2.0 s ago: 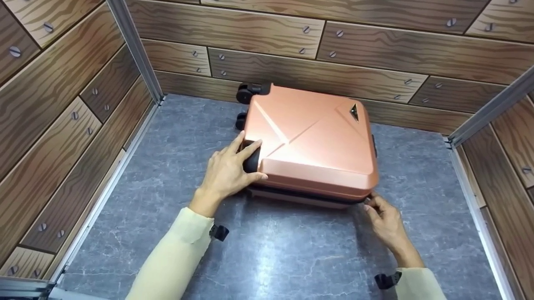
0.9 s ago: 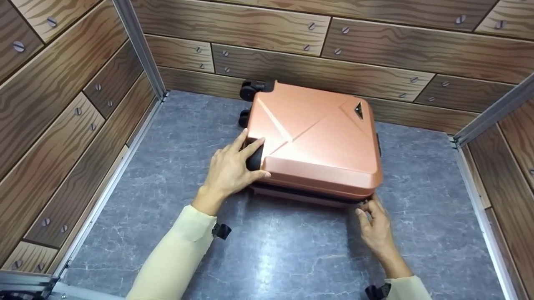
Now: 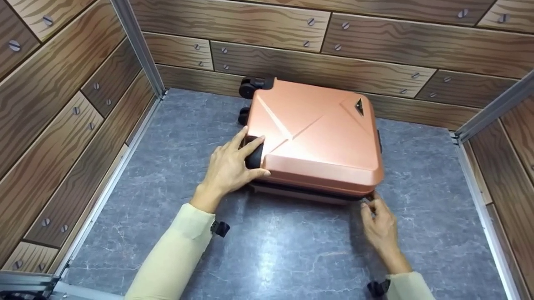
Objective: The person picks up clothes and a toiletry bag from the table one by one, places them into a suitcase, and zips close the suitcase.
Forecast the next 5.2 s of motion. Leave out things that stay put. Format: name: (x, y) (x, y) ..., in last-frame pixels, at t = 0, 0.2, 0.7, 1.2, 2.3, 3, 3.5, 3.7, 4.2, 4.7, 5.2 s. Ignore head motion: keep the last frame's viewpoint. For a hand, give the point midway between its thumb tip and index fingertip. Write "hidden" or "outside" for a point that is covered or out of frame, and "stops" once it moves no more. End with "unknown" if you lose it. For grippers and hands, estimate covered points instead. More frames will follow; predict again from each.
right hand: (371, 209) (374, 207) (371, 208) (361, 211) (358, 211) (356, 210) (363, 212) (364, 209) (360, 211) (369, 207) (370, 210)

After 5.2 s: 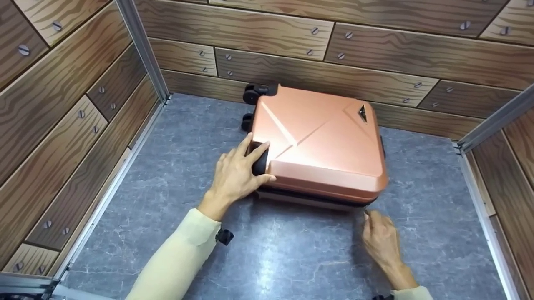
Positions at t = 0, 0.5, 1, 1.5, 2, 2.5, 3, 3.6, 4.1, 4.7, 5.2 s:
right hand: (372, 219) (372, 220) (376, 208) (382, 205) (384, 206) (377, 209) (385, 207) (358, 211) (354, 211) (330, 210) (329, 206)

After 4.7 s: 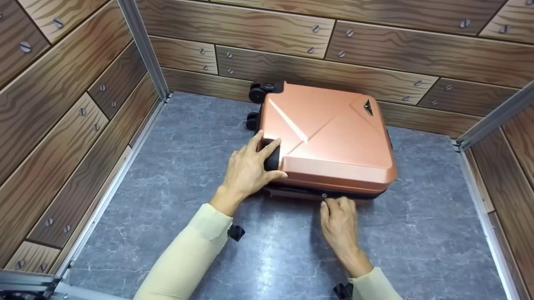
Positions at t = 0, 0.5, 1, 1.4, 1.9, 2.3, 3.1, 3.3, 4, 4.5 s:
right hand: (331, 206) (330, 202) (329, 207) (311, 206) (311, 202) (310, 203) (294, 203) (293, 203) (281, 201) (297, 197)

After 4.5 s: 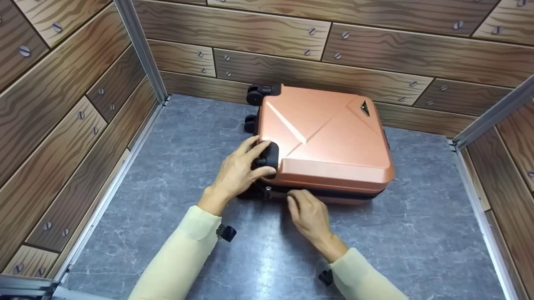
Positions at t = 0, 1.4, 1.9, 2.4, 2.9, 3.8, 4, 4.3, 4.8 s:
rose-gold hard-shell wheeled suitcase: (323, 143) (323, 146) (321, 152) (320, 154) (321, 155) (314, 153) stops
left hand: (280, 159) (282, 171) (299, 190) (288, 167) (264, 119) (255, 137) (252, 147) (256, 157) (274, 146)
right hand: (296, 197) (343, 184) (360, 180) (366, 173) (354, 189) (363, 173) (362, 163) (366, 159) (364, 167)

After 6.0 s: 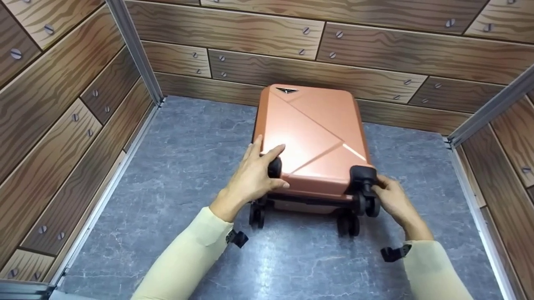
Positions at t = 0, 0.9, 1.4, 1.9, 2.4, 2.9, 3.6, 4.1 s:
left hand: (294, 168) (292, 162) (288, 159) (277, 148) (284, 154) (278, 147) stops
right hand: (372, 183) (370, 205) (356, 209) (352, 213) (344, 212) (343, 210) (329, 212) (311, 212)

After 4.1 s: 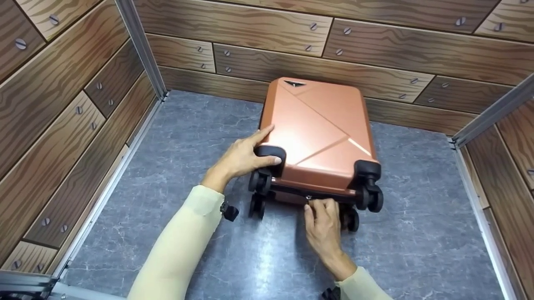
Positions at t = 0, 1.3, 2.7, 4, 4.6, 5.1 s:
left hand: (285, 145) (284, 145) (262, 188) (284, 197) stops
right hand: (315, 210) (291, 205) (317, 189) (343, 169) unknown

